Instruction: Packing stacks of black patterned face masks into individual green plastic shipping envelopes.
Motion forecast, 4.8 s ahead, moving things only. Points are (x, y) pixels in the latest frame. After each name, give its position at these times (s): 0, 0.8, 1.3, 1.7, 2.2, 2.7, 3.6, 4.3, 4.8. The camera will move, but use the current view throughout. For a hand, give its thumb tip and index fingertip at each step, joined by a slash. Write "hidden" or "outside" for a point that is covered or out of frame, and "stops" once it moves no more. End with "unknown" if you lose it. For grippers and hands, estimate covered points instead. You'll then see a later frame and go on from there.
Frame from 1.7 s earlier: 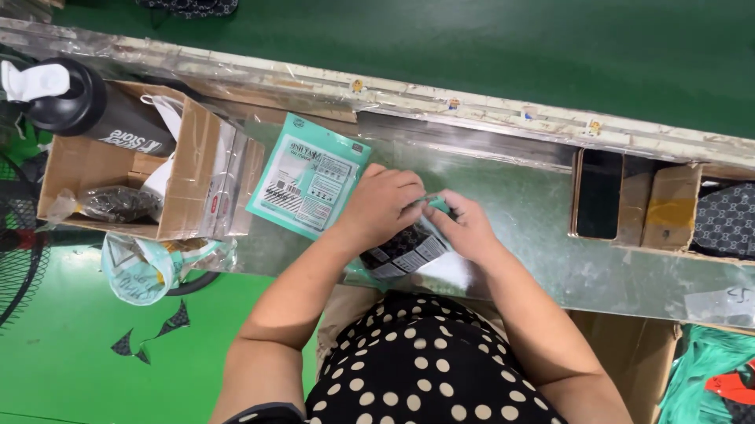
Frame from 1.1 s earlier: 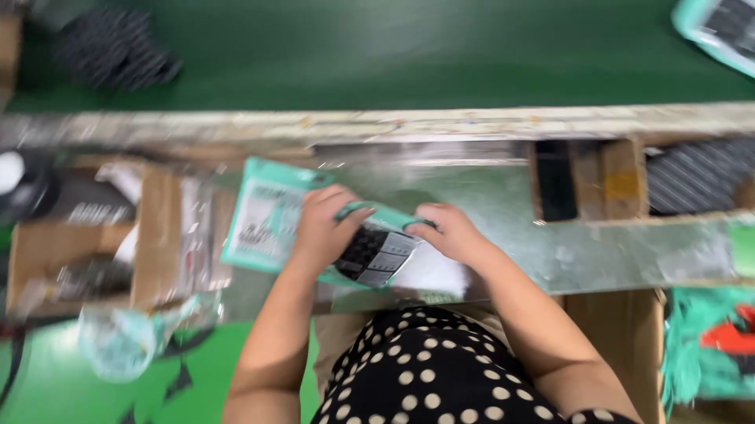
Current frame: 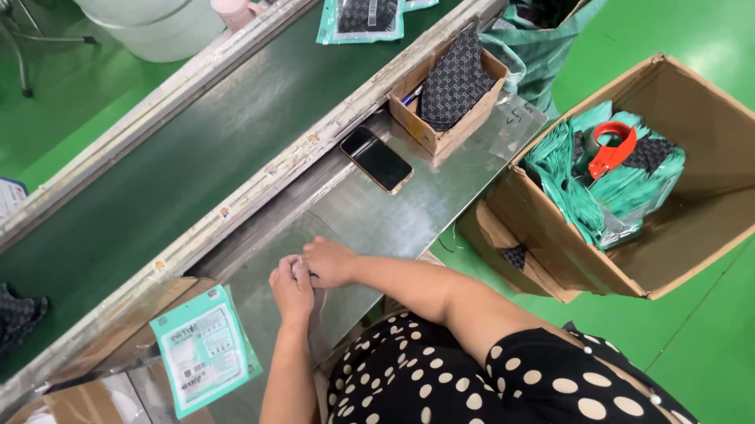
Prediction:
stack of black patterned masks: (454, 80) (454, 80) (470, 81) (528, 36) (336, 222) (316, 244) stops
left hand: (302, 261)/(299, 259) (305, 266)/(298, 261) (311, 269)/(306, 266) (315, 269)/(308, 266) (308, 254)/(260, 226) (306, 261)/(286, 244) outside outside outside
right hand: (306, 282)/(311, 272) (406, 109)/(413, 89) (467, 90)/(505, 60) (535, 37)/(529, 31) (349, 229)/(342, 206) (333, 254)/(328, 221) (336, 250)/(325, 234) stops

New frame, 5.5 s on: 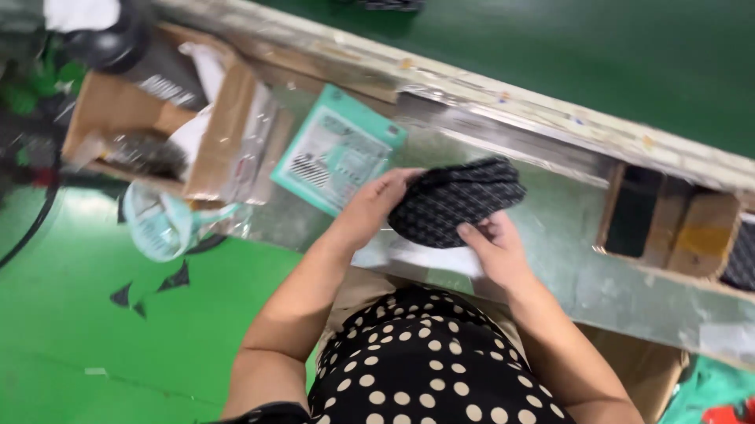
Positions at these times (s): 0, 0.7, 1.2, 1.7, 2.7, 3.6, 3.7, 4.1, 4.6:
stack of black patterned masks: (455, 201) (435, 225) (410, 258) (431, 203) (478, 175) hidden hidden hidden hidden
yellow rubber band: hidden hidden (422, 225) (491, 168) (472, 185) hidden hidden hidden hidden
stack of black patterned masks: (387, 5) (387, 5) (387, 5) (387, 5) (387, 5) (387, 5) outside (566, 197) (475, 182)
left hand: (406, 186)/(424, 174) (411, 220)/(425, 205) (395, 236)/(409, 234) (412, 197)/(403, 162) (411, 182)/(422, 164) (497, 55)/outside (488, 44)/outside (469, 212)/(511, 177) (432, 214)/(443, 154)
right hand: (462, 229)/(464, 212) (507, 205)/(493, 202) (429, 246)/(423, 219) (573, 211)/(506, 168) (495, 201)/(496, 188) (471, 227)/(464, 208) (463, 240)/(459, 223) (513, 208)/(567, 167) (462, 221)/(481, 188)

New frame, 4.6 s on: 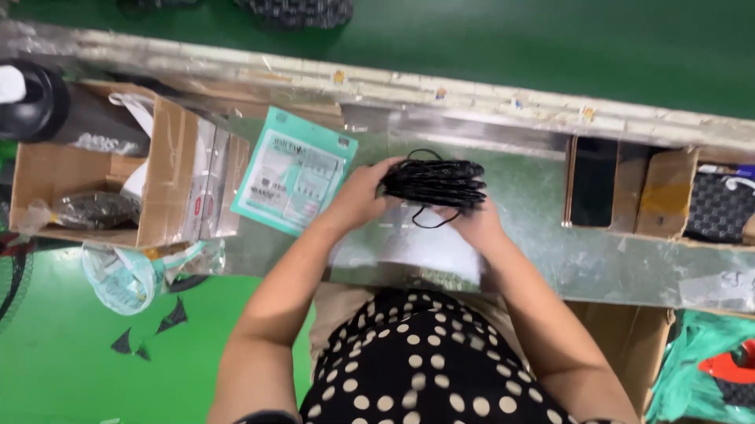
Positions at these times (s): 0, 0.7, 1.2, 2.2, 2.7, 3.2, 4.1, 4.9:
stack of black patterned masks: (433, 185) (438, 200) (456, 173) (397, 232) (403, 235) (525, 145) hidden hidden
green plastic envelope: (295, 172) (294, 171) (351, 160) (389, 217) (417, 229) (633, 151) hidden hidden
stack of green plastic envelopes: hidden hidden hidden hidden hidden hidden (709, 367) (486, 192)
left hand: (404, 219)/(406, 157) (324, 140)/(315, 127) (385, 196)/(390, 189) (418, 174)/(415, 170) (424, 201)/(415, 196) (424, 165)/(431, 140) (457, 213)/(463, 195) (442, 199)/(455, 189)
right hand: (438, 220)/(452, 184) (440, 215)/(434, 202) (440, 200)/(439, 186) (417, 226)/(413, 213) (431, 204)/(431, 199) (586, 174)/(583, 173) (693, 379)/(716, 387) (538, 261)/(506, 237)

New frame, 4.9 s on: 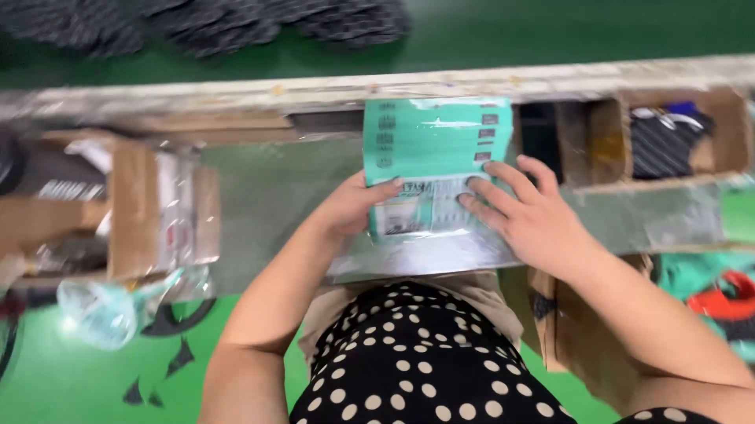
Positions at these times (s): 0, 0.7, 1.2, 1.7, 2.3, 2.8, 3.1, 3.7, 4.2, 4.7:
stack of green plastic envelopes: (434, 167) (277, 192) (244, 188) stops
stack of black patterned masks: (342, 20) (342, 20) (342, 20) (342, 20) (342, 20) outside (455, 140) (393, 202) (401, 177) (421, 144)
green plastic envelope: hidden hidden hidden hidden hidden hidden hidden hidden (224, 188) (301, 154)
left hand: (398, 184)/(411, 173) (242, 202)/(252, 191) (222, 168)/(177, 146) (239, 249)/(235, 237) (128, 241)/(86, 237) (366, 30)/outside (398, 153)/(440, 131) (373, 199)/(377, 167) (253, 161)/(240, 161) (355, 198)/(366, 189)
right hand: (495, 221)/(459, 204) (370, 248)/(369, 242) (396, 236)/(392, 230) (345, 247)/(323, 224) (434, 180)/(434, 154) (424, 182)/(428, 160) (438, 142)/(449, 105) (395, 203)/(384, 175) (408, 188)/(403, 169) (414, 168)/(414, 159)

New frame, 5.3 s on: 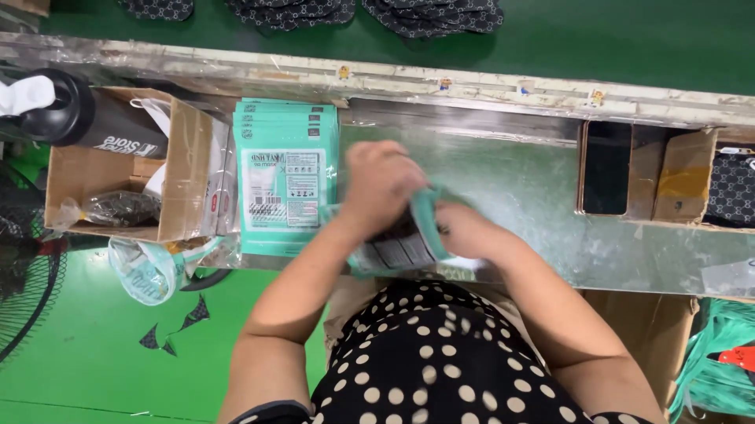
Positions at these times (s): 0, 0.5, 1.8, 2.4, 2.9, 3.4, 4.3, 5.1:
stack of black patterned masks: (398, 236) (403, 228) outside stops
green plastic envelope: (392, 233) (409, 224) outside stops
stack of black patterned masks: (433, 16) (433, 16) outside (446, 181) (436, 213) (438, 204) (451, 198) (464, 179)
green plastic envelope: hidden hidden hidden hidden hidden (290, 184) (291, 184) (370, 167)
left hand: (425, 178)/(421, 176) (428, 194)/(422, 188) (453, 27)/outside (422, 203)/(416, 142) (395, 200)/(406, 173) (297, 150)/(279, 139) (298, 152)/(283, 144) (394, 212)/(402, 206)
right hand: (424, 229)/(414, 215) (435, 202)/(433, 196) (545, 164)/(549, 146) (445, 214)/(481, 147) (439, 209)/(452, 161) (454, 198)/(447, 171) (455, 208)/(454, 191) (443, 199)/(449, 185)

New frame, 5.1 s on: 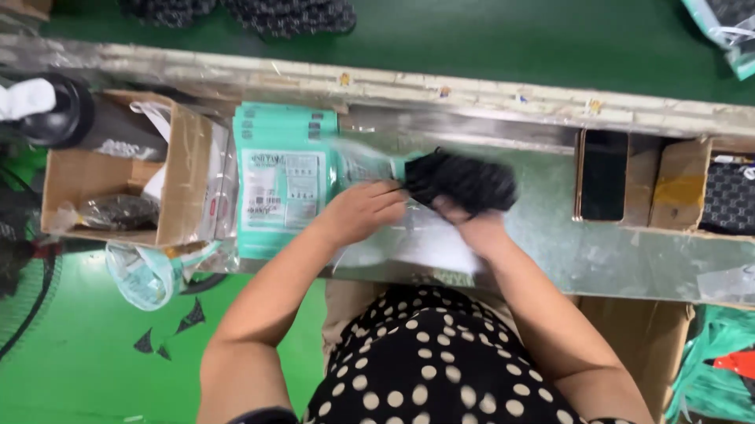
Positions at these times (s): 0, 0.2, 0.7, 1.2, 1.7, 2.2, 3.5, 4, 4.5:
stack of black patterned masks: (460, 183) (461, 190) (406, 233) (405, 240) (409, 213) (731, 16) (731, 16) hidden hidden
green plastic envelope: (368, 171) (383, 199) (387, 225) (406, 235) (420, 210) (691, 20) stops
stack of black patterned masks: (291, 16) (291, 16) (291, 16) (291, 16) (291, 16) outside (438, 211) (457, 200) (442, 195)
left hand: (391, 215)/(400, 209) (405, 196)/(405, 171) (413, 191)/(414, 194) (429, 205)/(428, 197) (419, 179)/(416, 173) (425, 41)/outside (415, 216)/(417, 158) (303, 162)/(299, 153) (294, 159)/(283, 156)
right hand: (440, 202)/(445, 189) (430, 220)/(433, 199) (418, 244)/(411, 235) (434, 216)/(433, 205) (452, 209)/(455, 206) (495, 202)/(499, 182) (430, 238)/(438, 187) (445, 215)/(444, 200) (447, 209)/(447, 192)

